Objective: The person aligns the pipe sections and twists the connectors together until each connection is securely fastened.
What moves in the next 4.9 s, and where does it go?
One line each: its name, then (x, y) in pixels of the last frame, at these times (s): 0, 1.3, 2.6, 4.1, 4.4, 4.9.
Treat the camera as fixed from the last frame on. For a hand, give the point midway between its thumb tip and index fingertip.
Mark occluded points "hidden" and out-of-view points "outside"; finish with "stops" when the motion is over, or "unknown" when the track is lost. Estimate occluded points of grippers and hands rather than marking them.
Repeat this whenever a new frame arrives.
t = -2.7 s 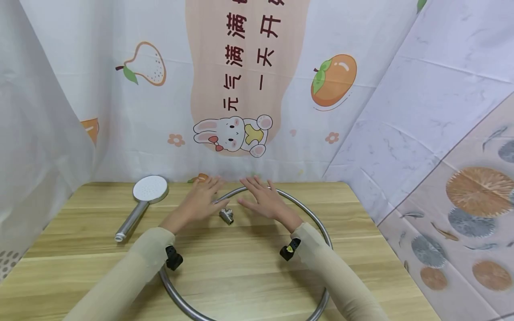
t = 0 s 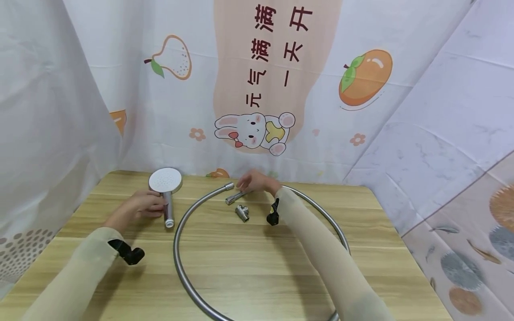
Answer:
chrome shower head with white face: (167, 192) (168, 190) (170, 183) (215, 124) (212, 123) (210, 122)
left hand: (157, 201) (174, 201) (176, 195) (219, 145) (220, 142) (218, 138)
right hand: (238, 191) (238, 198) (236, 187) (262, 166) (259, 167) (257, 167)

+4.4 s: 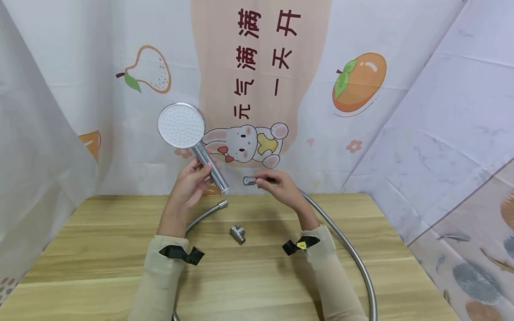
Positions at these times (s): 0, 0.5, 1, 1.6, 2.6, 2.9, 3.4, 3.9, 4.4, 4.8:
chrome shower head with white face: (192, 143) (186, 142) (183, 142) (178, 144) (174, 148) (172, 149) (175, 149) stops
flexible metal shower hose: (354, 254) (352, 255) (352, 258) (353, 259) (345, 254) (341, 254) (344, 263) stops

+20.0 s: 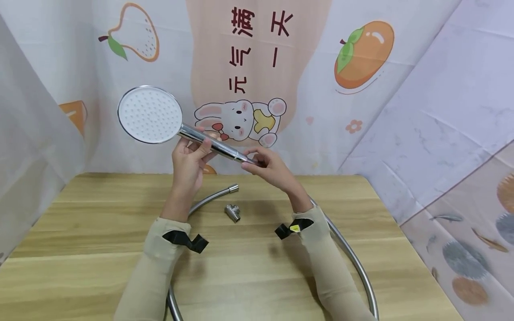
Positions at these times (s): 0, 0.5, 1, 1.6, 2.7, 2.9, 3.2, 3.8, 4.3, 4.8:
chrome shower head with white face: (172, 126) (159, 129) (152, 128) (164, 129) (161, 128) stops
flexible metal shower hose: (349, 250) (238, 144) (336, 235) stops
left hand: (203, 132) (192, 128) (185, 126) (196, 131) (194, 131) stops
right hand: (240, 161) (234, 146) (230, 143) (235, 148) stops

